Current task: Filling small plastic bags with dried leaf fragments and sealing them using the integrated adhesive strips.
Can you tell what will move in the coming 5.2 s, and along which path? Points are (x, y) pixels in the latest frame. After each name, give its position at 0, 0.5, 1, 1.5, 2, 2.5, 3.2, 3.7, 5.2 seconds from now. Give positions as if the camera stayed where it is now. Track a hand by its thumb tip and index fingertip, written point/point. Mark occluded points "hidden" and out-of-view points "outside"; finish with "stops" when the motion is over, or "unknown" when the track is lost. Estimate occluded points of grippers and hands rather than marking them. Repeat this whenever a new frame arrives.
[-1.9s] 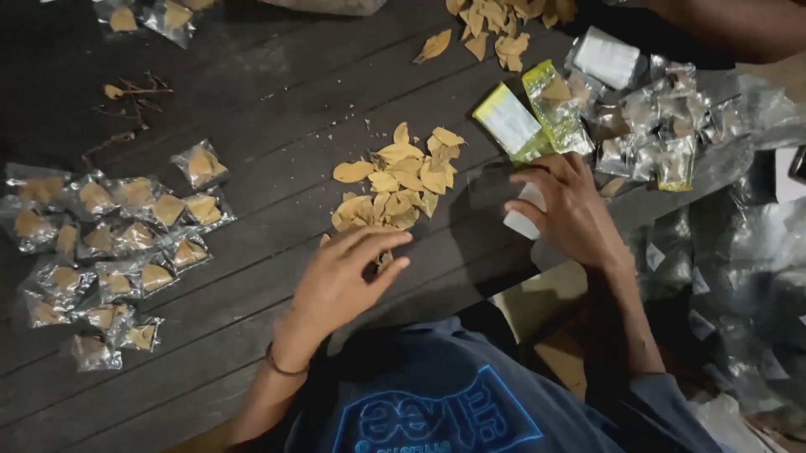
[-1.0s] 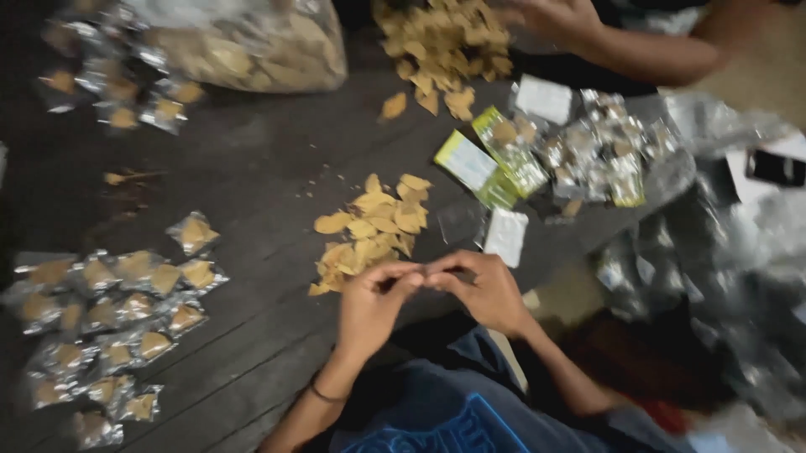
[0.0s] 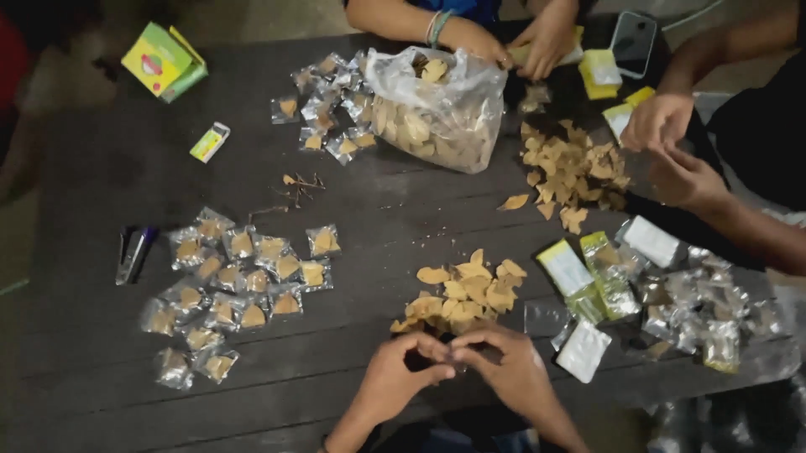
small clear plastic bag: (451, 354) (440, 363) (393, 297) (401, 301) (404, 299) (396, 294) (396, 295) (396, 299) (401, 305)
tan dried leaf fragment: hidden hidden (429, 275) (416, 293) (419, 294) (414, 292) (427, 279) (416, 289) (407, 303)
left hand: (453, 364)/(449, 356) (448, 374)/(440, 360) (394, 305)/(397, 282) (403, 298)/(412, 285) (414, 306)/(417, 286) (408, 299)/(408, 287) (405, 302)/(401, 259) (410, 301)/(400, 259) (398, 308)/(401, 273)
right hand: (455, 352)/(452, 345) (445, 369)/(442, 359) (431, 280)/(430, 262) (423, 288)/(415, 282) (419, 290)/(424, 278) (424, 296)/(414, 281) (432, 280)/(435, 269) (421, 294)/(423, 283) (421, 291)/(415, 284)

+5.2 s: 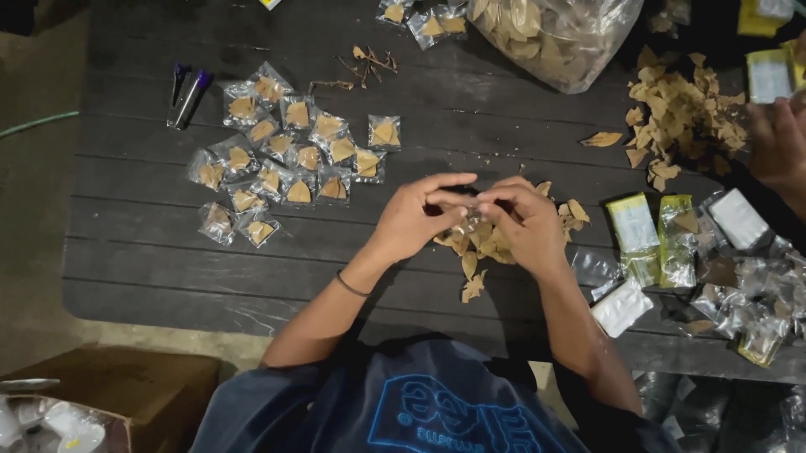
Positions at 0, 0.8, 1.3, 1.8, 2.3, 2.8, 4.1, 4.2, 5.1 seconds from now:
small clear plastic bag: (463, 211) (464, 213) (460, 206) (430, 190) (430, 203) (448, 206) stops
tan dried leaf fragment: (469, 211) (460, 221) (457, 212) (433, 191) (428, 203) hidden hidden hidden hidden
brown dried leaf fragment: hidden hidden hidden hidden (481, 224) (483, 202) (467, 196) (461, 202) (441, 207)
left hand: (463, 213)/(475, 177) (468, 204)/(467, 173) (466, 218)/(465, 174) (433, 189)/(441, 175) (430, 207)/(451, 184) (451, 216)/(465, 179) (450, 211)/(447, 174) (450, 211)/(450, 174) (446, 222)/(452, 165)
right hand: (487, 202)/(482, 194) (464, 243)/(477, 213) (473, 207)/(477, 201) (486, 211)/(479, 197) (478, 231)/(479, 224) (480, 220)/(485, 194) (477, 200)/(479, 174) (470, 206)/(472, 180) (511, 191)/(507, 173)

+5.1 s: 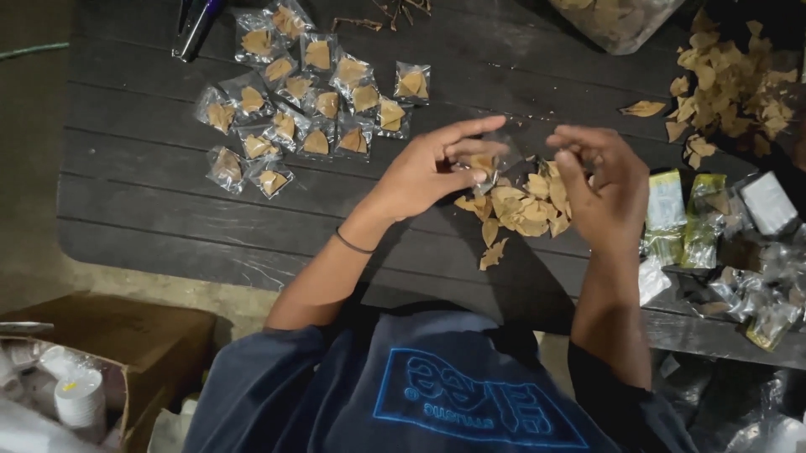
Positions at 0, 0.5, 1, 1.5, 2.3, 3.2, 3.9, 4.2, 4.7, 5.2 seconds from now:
small clear plastic bag: (485, 161) (471, 136) (463, 132) (474, 145) (473, 148) (479, 159) (481, 153) (469, 161) (482, 163) (482, 168)
brown dried leaf fragment: (482, 164) (468, 138) (460, 133) hidden hidden hidden hidden hidden hidden hidden
left hand: (485, 180)/(499, 117) (473, 154)/(480, 97) (464, 145)/(469, 93) (459, 156)/(479, 108) (457, 160)/(479, 111) (477, 152)/(484, 139) (473, 145)/(477, 130) (477, 143)/(481, 131) (473, 149)/(478, 135) (476, 154)/(482, 134)
right hand: (561, 150)/(558, 130) (511, 187)/(512, 172) (485, 192)/(481, 188) (513, 131)/(514, 119) (510, 125)/(507, 119) (497, 142)/(498, 144) (489, 156)/(496, 137) (483, 166)/(490, 147) (498, 149)/(500, 141) (490, 163)/(493, 158)

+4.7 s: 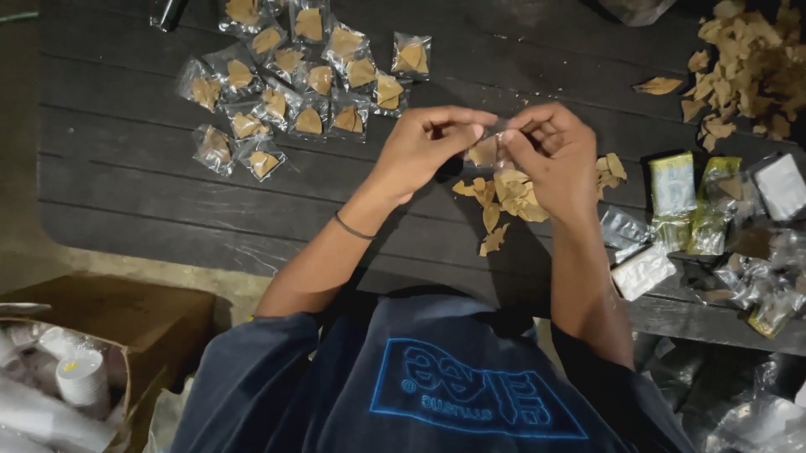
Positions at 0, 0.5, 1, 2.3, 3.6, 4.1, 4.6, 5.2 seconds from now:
small clear plastic bag: (487, 146) (487, 152) (495, 139) (422, 139) hidden hidden hidden hidden
small clear plastic bag: hidden hidden hidden hidden hidden hidden (668, 269) (572, 181)
left hand: (478, 131)/(484, 116) (482, 136)/(489, 115) (497, 132)/(509, 98) (439, 142)/(454, 139) (502, 149)/(513, 133) (530, 194)/(533, 184) (527, 188)/(534, 172) (573, 194)/(567, 167)
right hand: (505, 131)/(508, 122) (496, 146)/(500, 140) (500, 135)/(501, 122) (535, 177)/(540, 166) (678, 226)/(683, 214) (658, 278)/(684, 255) (669, 264)/(693, 264) (578, 180)/(590, 170)

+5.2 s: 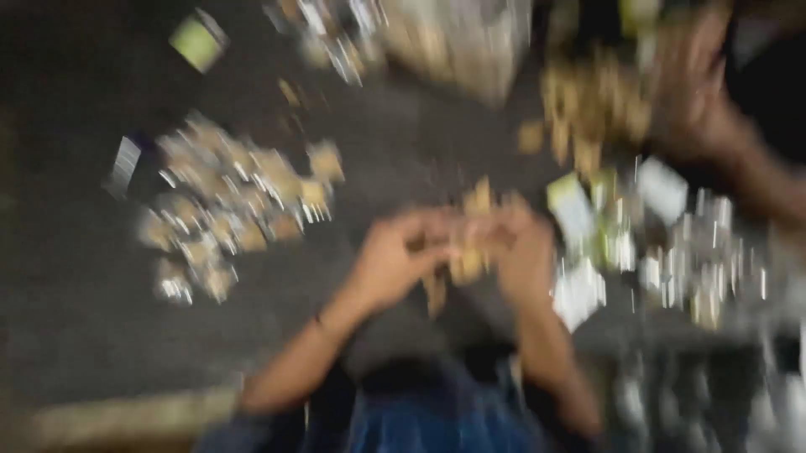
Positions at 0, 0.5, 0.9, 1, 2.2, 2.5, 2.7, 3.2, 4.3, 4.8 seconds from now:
small clear plastic bag: (463, 235) (433, 239) (433, 267) (435, 267) (375, 199) (384, 213) (396, 226) (414, 239) (407, 225) (413, 228)
tan dried leaf fragment: hidden hidden hidden hidden hidden (426, 251) (428, 248) (440, 232) (423, 213) (440, 213)
left hand: (456, 248)/(450, 227) (428, 243)/(431, 245) (435, 266)/(433, 262) (441, 269)/(440, 266) (375, 201)/(375, 187) (380, 212)/(386, 200) (389, 224)/(393, 202) (414, 246)/(421, 209) (416, 222)/(418, 213) (408, 222)/(403, 186)
right hand: (473, 232)/(481, 221) (438, 242)/(433, 226) (438, 277)/(432, 269) (438, 277)/(433, 271) (427, 248)/(423, 222) (423, 249)/(431, 245) (430, 253)/(438, 244) (442, 258)/(445, 246) (426, 221)/(429, 205) (443, 211)/(450, 204)

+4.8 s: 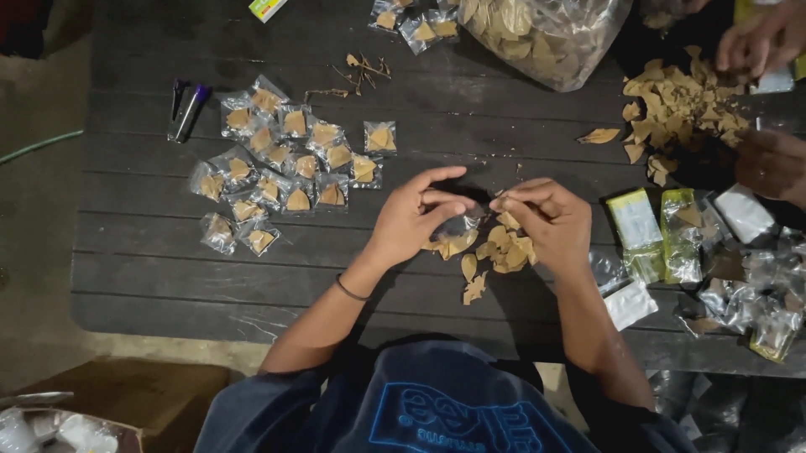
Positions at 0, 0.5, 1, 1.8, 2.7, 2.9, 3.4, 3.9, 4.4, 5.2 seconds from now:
small clear plastic bag: (466, 216) (457, 214) (459, 215) (466, 215) (446, 193) (438, 182) (447, 196) (447, 197) (447, 192) (428, 186)
tan dried leaf fragment: (496, 204) (476, 209) (474, 211) hidden hidden hidden hidden hidden hidden hidden
left hand: (462, 209)/(463, 170) (465, 214)/(461, 167) (464, 217)/(454, 166) (470, 213)/(469, 169) (449, 193)/(449, 180) (443, 186)/(444, 172) (450, 201)/(450, 187) (449, 202)/(449, 188) (443, 189)/(443, 170) (423, 176)/(431, 160)
right hand: (500, 203)/(509, 196) (486, 208)/(490, 200) (482, 209)/(483, 206) (470, 226)/(470, 220) (494, 255)/(492, 223) (469, 224)/(476, 209) (467, 217)/(478, 211) (483, 202)/(482, 184) (518, 171)/(523, 150) (471, 219)/(469, 203)

